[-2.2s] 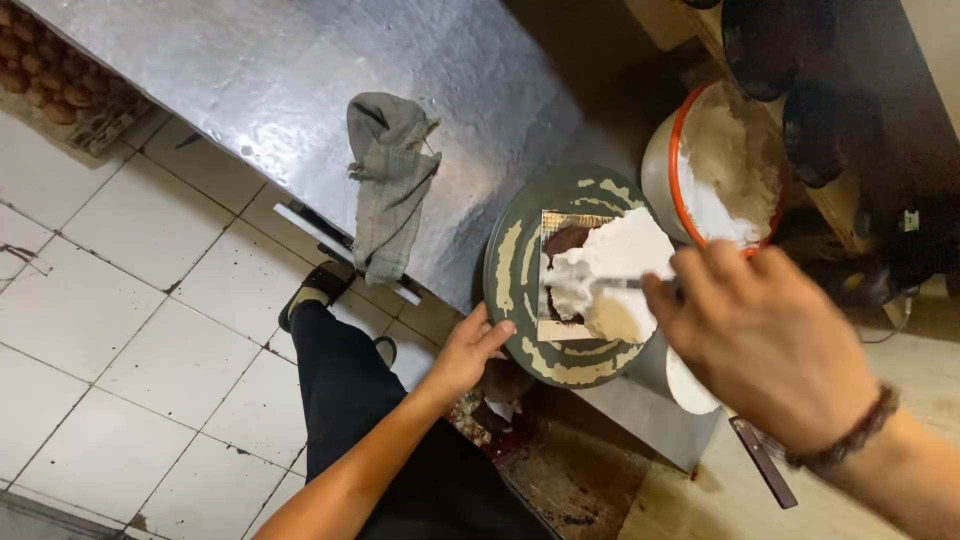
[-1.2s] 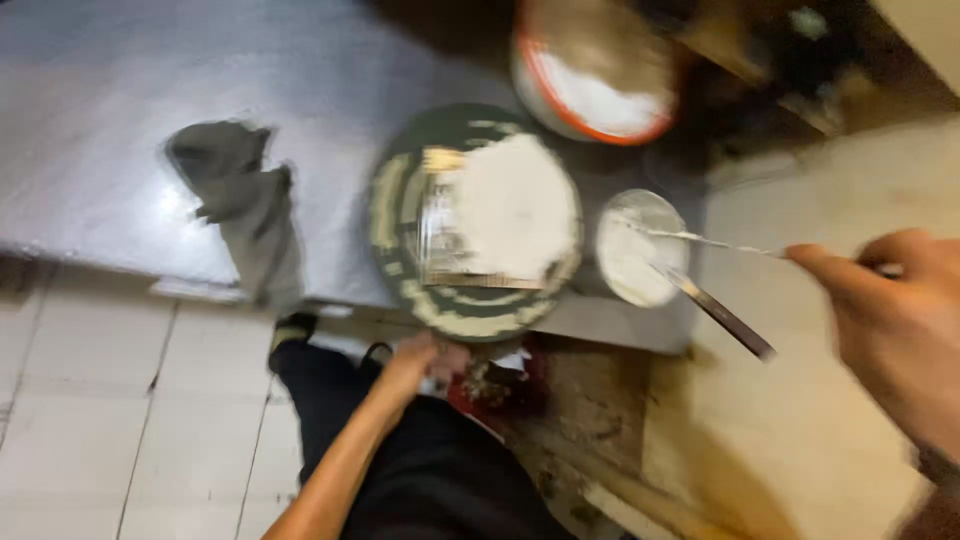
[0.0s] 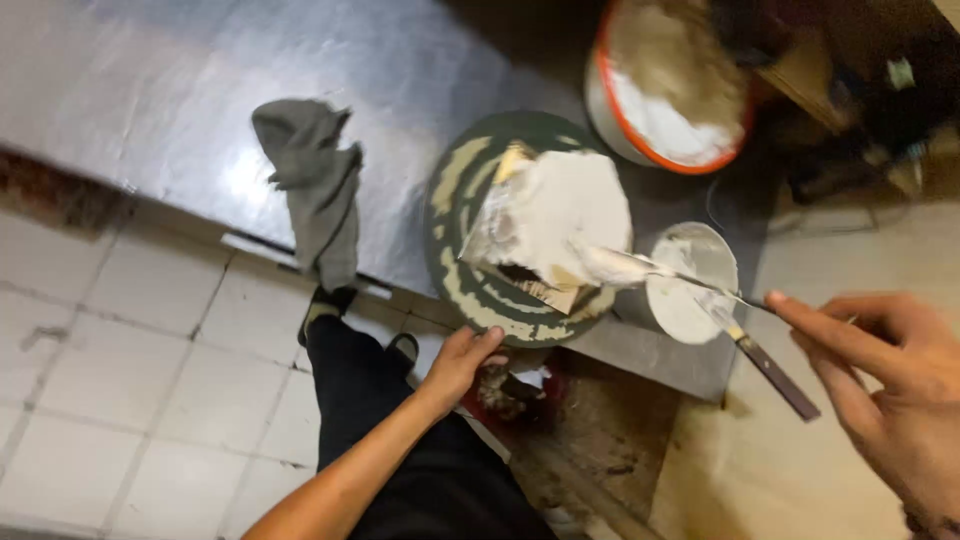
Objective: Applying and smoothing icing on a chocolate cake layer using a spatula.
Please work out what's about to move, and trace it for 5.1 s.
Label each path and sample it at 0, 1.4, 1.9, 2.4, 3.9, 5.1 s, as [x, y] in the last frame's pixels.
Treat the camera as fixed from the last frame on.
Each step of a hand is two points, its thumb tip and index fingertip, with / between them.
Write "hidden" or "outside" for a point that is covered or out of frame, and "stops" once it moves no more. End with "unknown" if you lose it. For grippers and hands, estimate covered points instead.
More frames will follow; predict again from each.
black-handled icing spatula: [735, 297] [571, 256] [614, 282] [830, 329] [625, 283] [571, 194]
worn green cake turntable: [525, 229] [554, 243] [558, 253] [505, 242] [544, 241] [543, 253]
white-iced cake on foil board: [549, 222] [594, 240] [597, 250] [529, 239] [586, 238] [582, 250]
left hand: [497, 330]/[505, 325] [491, 320]/[503, 310] [498, 336]/[511, 325] [534, 420]/[546, 380] [476, 319]/[484, 295] [507, 339]/[518, 338]
right hand: [798, 339]/[776, 298] [606, 280]/[557, 229] [739, 223]/[687, 188] [928, 355]/[894, 331] [841, 276]/[782, 236] [602, 215]/[610, 210]

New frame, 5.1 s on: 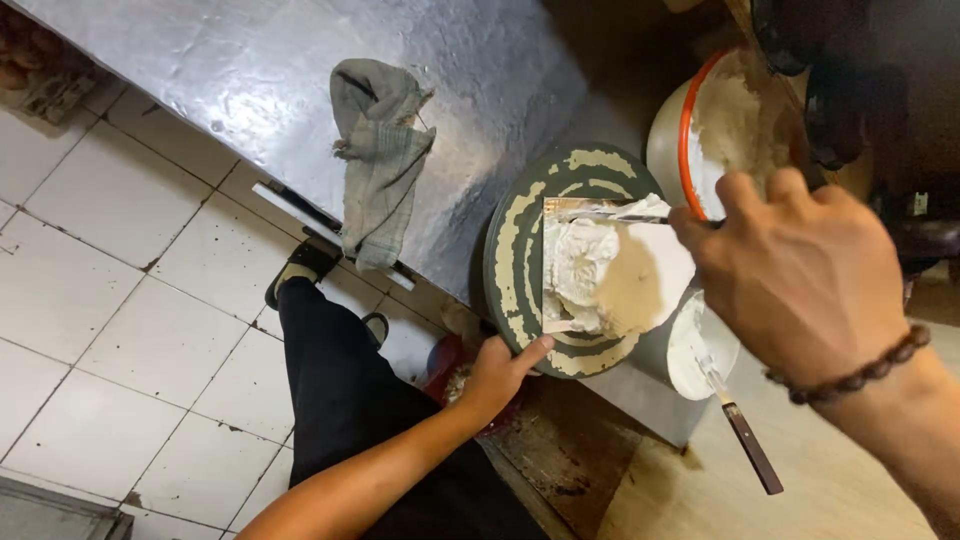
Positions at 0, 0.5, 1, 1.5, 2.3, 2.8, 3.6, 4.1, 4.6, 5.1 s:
black-handled icing spatula: [690, 222] [699, 243] [678, 300] [673, 297] [693, 260] [699, 256] [743, 407] [740, 396] [709, 304] [663, 244]
worn green cake turntable: [578, 262] [576, 255] [574, 257] [576, 261] [580, 266] [583, 266] [515, 248] [515, 248] [566, 259] [559, 266]
white-iced cake on foil board: [615, 268] [612, 262] [611, 264] [615, 269] [615, 273] [620, 276] [535, 250] [535, 250] [607, 270] [597, 276]
left hand: [549, 340]/[551, 340] [528, 287]/[526, 284] [519, 268]/[519, 264] [548, 348]/[550, 344] [532, 312]/[535, 308] [537, 322]/[539, 322] [622, 419]/[613, 344] [560, 412]/[551, 358] [548, 340]/[544, 334] [537, 349]/[537, 351]
right hand: [722, 250]/[722, 246] [712, 267]/[699, 224] [715, 337]/[664, 273] [692, 322]/[675, 277] [720, 292]/[689, 240] [742, 288]/[695, 246] [749, 415]/[739, 400] [779, 445]/[772, 421] [849, 318]/[826, 276] [675, 268]/[658, 239]

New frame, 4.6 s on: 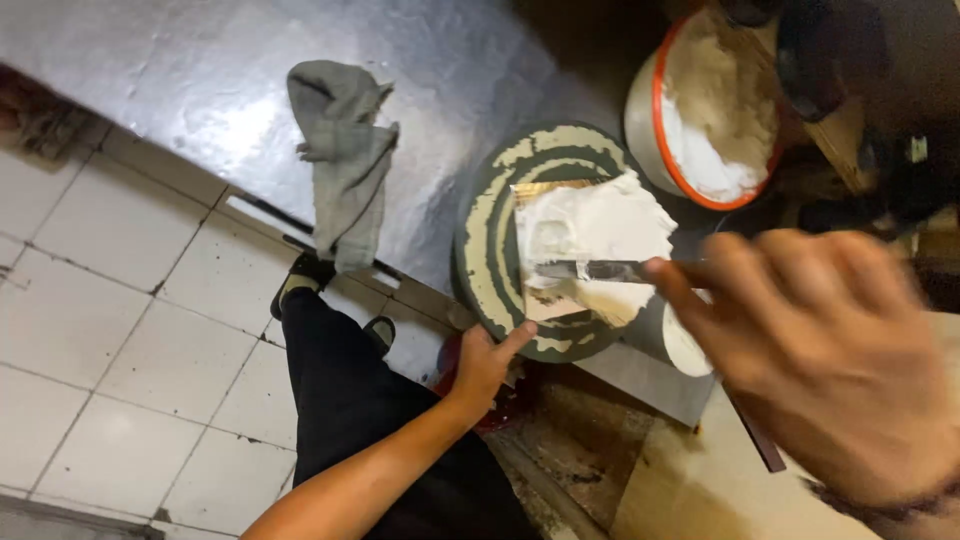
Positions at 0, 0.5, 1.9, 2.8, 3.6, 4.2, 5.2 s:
black-handled icing spatula: [675, 273] [616, 216] [636, 286] [636, 291] [658, 354] [667, 380] [714, 388]
worn green cake turntable: [549, 243] [541, 251] [546, 255] [543, 256] [507, 245] stops
white-iced cake on foil board: [593, 249] [581, 256] [581, 260] [580, 262] [531, 249] stops
left hand: [533, 328]/[531, 322] [524, 338]/[526, 340] [503, 303]/[506, 298] [514, 326]/[518, 324] [518, 398]/[526, 368] [595, 378]/[581, 308] [610, 372]/[583, 303]
right hand: [819, 270]/[791, 228] [630, 240]/[612, 211] [638, 307]/[620, 264] [649, 313]/[623, 268] unknown

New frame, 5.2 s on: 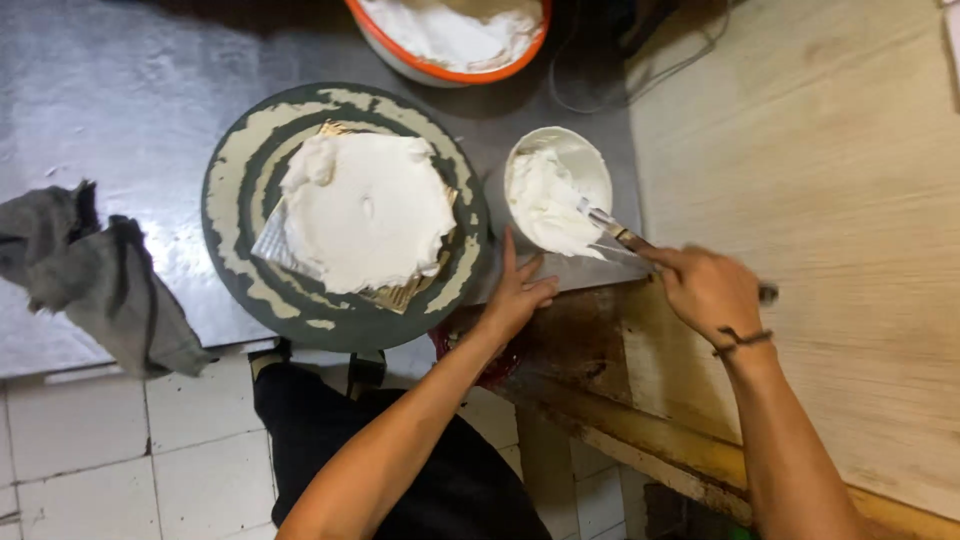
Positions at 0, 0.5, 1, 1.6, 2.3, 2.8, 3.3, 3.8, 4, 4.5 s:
black-handled icing spatula: [648, 256] [645, 232] [368, 246] [353, 185] [334, 193] [349, 259] [370, 216] [340, 238] [354, 200] [368, 264]
worn green cake turntable: [346, 216] [367, 217] [338, 236] [330, 238] [331, 243] [335, 246] [333, 245] [330, 247] [327, 246] [320, 243]
white-iced cake on foil board: [363, 212] [384, 213] [353, 230] [347, 232] [345, 238] [347, 243] [348, 241] [345, 245] [341, 246] [333, 241]
left hand: [551, 285]/[503, 230] [452, 332]/[451, 303] [354, 298]/[355, 265] [411, 313]/[413, 286] [392, 290]/[396, 284] [350, 268]/[350, 251] [360, 278]/[367, 262] [332, 258]/[348, 253] [346, 272]/[361, 263] [324, 259]/[336, 247]
right hand: [659, 267]/[642, 256] [694, 261]/[677, 230] [449, 182]/[379, 164] [369, 182]/[369, 143] [368, 218]/[331, 183] [389, 267]/[324, 233] [412, 234]/[373, 209] [387, 245]/[331, 213] [389, 203]/[350, 178] [391, 278]/[347, 236]

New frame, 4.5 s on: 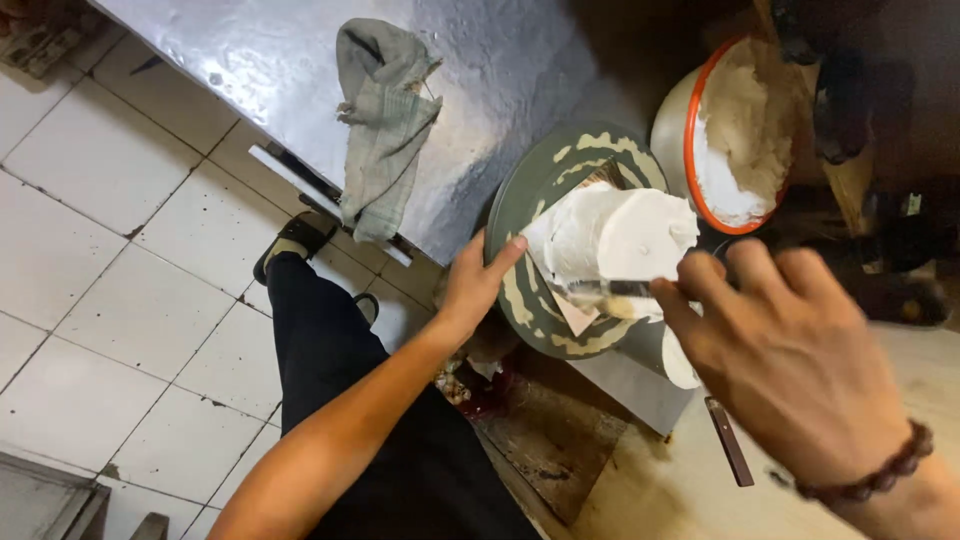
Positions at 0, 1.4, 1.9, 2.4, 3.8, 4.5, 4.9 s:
black-handled icing spatula: [682, 291] [690, 235] [675, 272] [674, 245] [717, 297] [711, 300] [684, 324]
left hand: [522, 246]/[518, 240] [521, 272]/[523, 269] [523, 288]/[527, 284] [529, 299]/[530, 292] [525, 291]/[524, 276] [489, 236]/[494, 226] [502, 259]/[514, 265]
right hand: [704, 313]/[673, 261] [710, 261]/[668, 214] [720, 281]/[661, 240] [715, 273]/[669, 229] [716, 314]/[687, 267] [707, 322]/[687, 275] [704, 325]/[692, 286]

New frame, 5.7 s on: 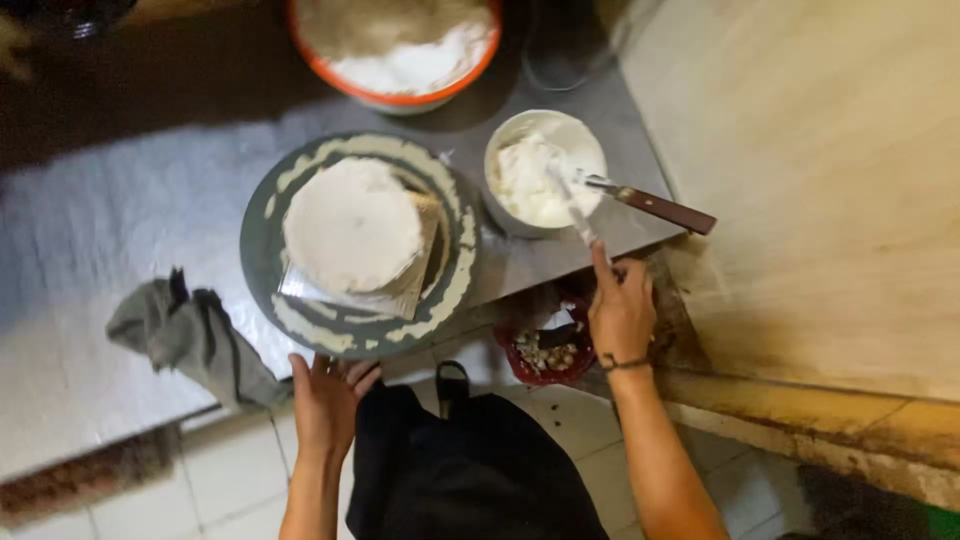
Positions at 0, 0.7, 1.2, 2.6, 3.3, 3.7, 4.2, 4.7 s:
black-handled icing spatula: [586, 233] [609, 299] [496, 210] [465, 240] [431, 283] [424, 282] [415, 283] [415, 281]
worn green cake turntable: [360, 246] [378, 251] [349, 241] [340, 240] stops
white-iced cake on foil board: [355, 233] [370, 240] [352, 232] [332, 225] [330, 215] stops
left hand: [292, 359]/[336, 335] [297, 340]/[322, 330] [252, 283]/[206, 250] [340, 357]/[343, 355] [317, 365]/[326, 343] [300, 356]/[311, 338] [347, 349]/[362, 343] [374, 355]/[390, 353]
right hand: [611, 285]/[599, 245] [633, 324]/[627, 322] [472, 263]/[476, 243] [508, 296]/[499, 258] [498, 351]/[469, 308] [489, 350]/[462, 307] [481, 355]/[453, 310] [478, 354]/[452, 309]

